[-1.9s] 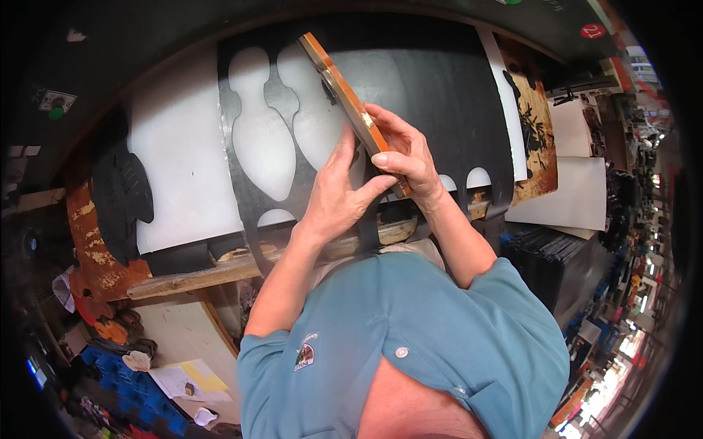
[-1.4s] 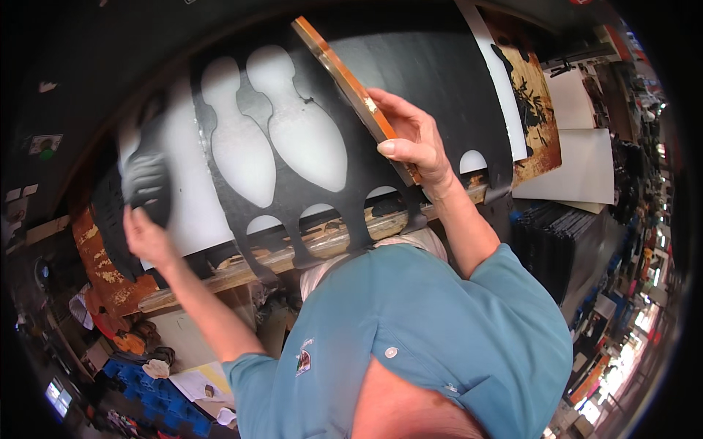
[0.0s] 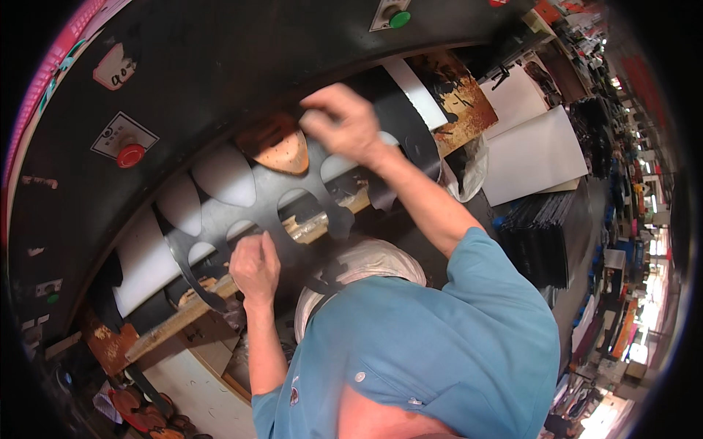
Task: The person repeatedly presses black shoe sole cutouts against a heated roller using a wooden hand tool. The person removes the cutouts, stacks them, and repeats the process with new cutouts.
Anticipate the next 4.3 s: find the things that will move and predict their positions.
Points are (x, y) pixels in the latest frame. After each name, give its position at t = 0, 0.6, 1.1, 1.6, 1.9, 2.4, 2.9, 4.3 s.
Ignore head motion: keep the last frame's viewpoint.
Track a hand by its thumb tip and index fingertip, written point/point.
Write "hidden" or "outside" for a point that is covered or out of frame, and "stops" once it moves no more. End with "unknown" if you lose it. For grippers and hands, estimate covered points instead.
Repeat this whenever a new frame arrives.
orange sole-shaped cutting die: (275, 143) (275, 143) (275, 143) (275, 143) (255, 116) (271, 94) (295, 81) (319, 104)
large black rubber sheet: (280, 184) (305, 184) (308, 188) (311, 153) stops
large white cutting board: (143, 258) (197, 252) (164, 276) (139, 260) (136, 231) (136, 231) (136, 231) (142, 252)
left hand: (265, 234)/(263, 241) (249, 220)/(242, 228) (255, 221)/(249, 232) (257, 228)/(252, 232) (237, 148)/(231, 131) (310, 145)/(281, 121) (144, 201)/(150, 203) (289, 222)/(286, 226)
right hand: (309, 117)/(310, 106) (360, 159)/(366, 162) (360, 158)/(365, 159) (349, 145)/(351, 132) (263, 161)/(258, 116) (297, 121)/(289, 92) (318, 90)/(301, 81) (353, 70)/(359, 59)

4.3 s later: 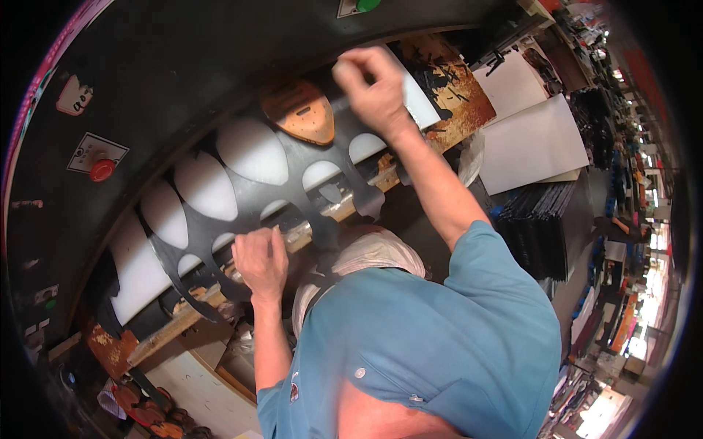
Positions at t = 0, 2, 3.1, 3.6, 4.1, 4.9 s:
orange sole-shaped cutting die: (299, 110) (294, 83) (339, 69) (337, 78) (341, 100) (341, 100)
large black rubber sheet: (297, 159) (297, 159) (297, 159) (297, 159) (297, 159) (321, 161)
large white cutting board: (134, 269) (125, 227) (125, 227) (125, 227) (142, 277) (164, 303)
black slotted sole cutout: hidden hidden (98, 264) (112, 283) stops
left hand: (275, 231)/(272, 236) (273, 128)/(263, 108) (102, 280)/(90, 289) (259, 228)/(265, 228) (288, 219)/(286, 227) (283, 206)/(271, 216)
right hand: (335, 70)/(341, 57) (310, 127)/(307, 81) (349, 110)/(347, 68) (349, 123)/(360, 76) (382, 53)/(384, 55) (367, 162)/(368, 159)

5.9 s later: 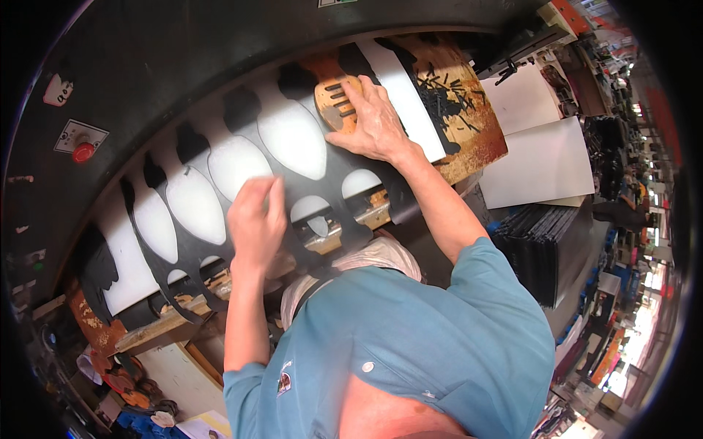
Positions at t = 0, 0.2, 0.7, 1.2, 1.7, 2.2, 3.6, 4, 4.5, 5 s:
orange sole-shaped cutting die: (335, 97) (338, 89) (383, 91) (377, 107) (488, 78) (406, 86) (397, 83) (388, 99) (301, 121) (287, 124)
large black rubber sheet: (286, 181) (286, 181) (286, 181) (286, 181) (286, 181) (286, 181) (274, 137) (267, 139) (288, 142) (288, 142)
black slotted sole cutout: hidden hidden (370, 88) (368, 96) (220, 148) (145, 188) (91, 261) stops
left hand: (279, 186)/(276, 184) (316, 124)/(310, 101) (393, 146)/(369, 109) (372, 153)/(363, 131) (201, 178)/(212, 168) (140, 215)/(138, 205) (249, 92)/(231, 91) (258, 159)/(243, 145) (325, 251)/(310, 222) (177, 200)/(157, 189)
right hand: (332, 139)/(346, 84) (343, 138)/(346, 87) (400, 111)/(382, 84) (391, 131)/(381, 97) (531, 107)/(481, 52) (395, 123)/(411, 84) (380, 116)/(406, 87) (383, 137)/(396, 96) (312, 176)/(309, 125) (292, 184)/(285, 132)

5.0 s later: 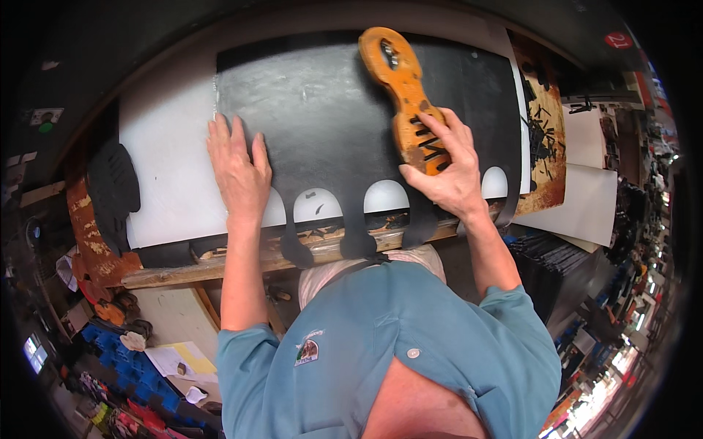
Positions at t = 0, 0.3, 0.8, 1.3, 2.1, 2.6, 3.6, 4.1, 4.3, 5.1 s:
orange sole-shaped cutting die: (406, 101) (300, 95) (306, 110) (307, 115) (324, 130) (296, 103) (569, 151) (535, 143) (525, 135) (499, 116)
large white cutting board: (170, 165) (170, 165) (170, 165) (178, 185) (177, 202) (169, 161) stops
left hand: (257, 138)/(236, 119) (261, 140)/(238, 120) (260, 139)/(242, 119) (341, 229)/(337, 233) (342, 214)/(332, 221) (264, 162)/(254, 143) (249, 158)/(239, 137) stops
right hand: (409, 170)/(422, 116) (332, 157)/(318, 106) (349, 174)/(340, 110) (352, 169)/(363, 114) (335, 161)/(355, 107) (321, 168)/(312, 105) (589, 176)/(559, 138) (560, 160)/(536, 130) (527, 148)/(519, 133) (470, 156)/(509, 125)

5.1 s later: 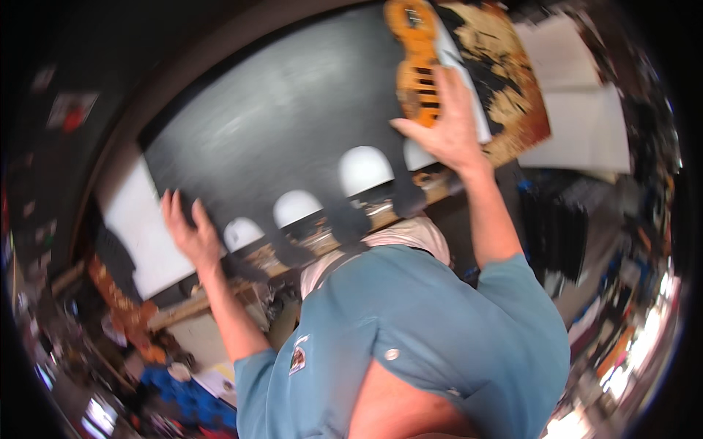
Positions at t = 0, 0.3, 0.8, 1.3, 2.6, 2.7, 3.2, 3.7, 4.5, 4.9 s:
orange sole-shaped cutting die: (417, 64) (429, 74) (236, 174) (194, 151) (200, 167) (201, 165) (196, 152) (201, 160) (209, 171) hidden
large white cutting board: (137, 225) (137, 225) (137, 225) (137, 225) (137, 225) (137, 225) (137, 225) (137, 225) (149, 261) (176, 318)
left hand: (195, 203)/(176, 192) (197, 202)/(176, 192) (296, 254)/(214, 191) (196, 208)/(172, 197) (181, 208)/(171, 195) (179, 209)/(169, 196) (175, 210)/(165, 195) (174, 208)/(164, 194) (258, 239)/(257, 244) (257, 230)/(253, 234)
right hand: (400, 122)/(437, 68) (423, 125)/(441, 73) (258, 196)/(240, 161) (226, 203)/(198, 157) (235, 172)/(204, 155) (231, 171)/(205, 153) (233, 200)/(200, 159) (239, 206)/(204, 151) (338, 61)/(339, 67) (409, 110)/(409, 114)

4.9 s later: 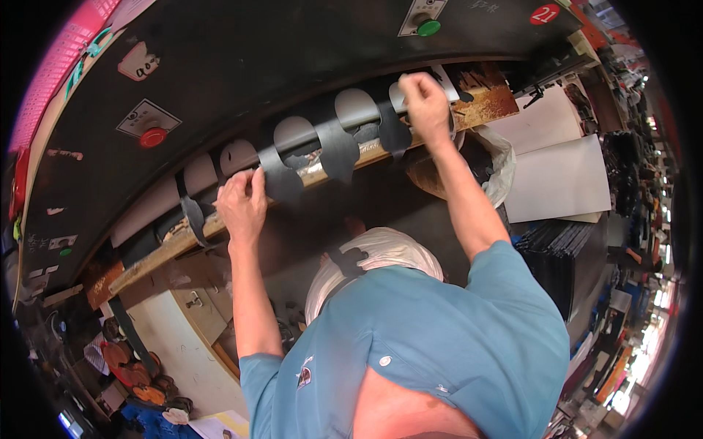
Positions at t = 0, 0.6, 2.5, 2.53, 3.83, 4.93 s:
orange sole-shaped cutting die: hidden hidden (288, 71) (287, 71) (285, 77) (311, 93)
large black rubber sheet: (321, 126) (309, 142) (313, 135) stops
large white cutting board: (148, 214) (147, 218) (139, 99) (139, 99) (139, 99) (159, 164)
black slotted sole cutout: hidden hidden (233, 96) (233, 95) (109, 169) hidden
left hand: (259, 171)/(254, 177) (275, 170)/(264, 172) (223, 110)/(225, 118) (225, 107)/(226, 116) (176, 136)/(164, 127) (277, 170)/(271, 176)
right hand: (400, 78)/(400, 85) (370, 112)/(379, 118) (309, 110)/(295, 70) (308, 110)/(295, 70) (324, 109)/(298, 77) (408, 24)/(411, 27)

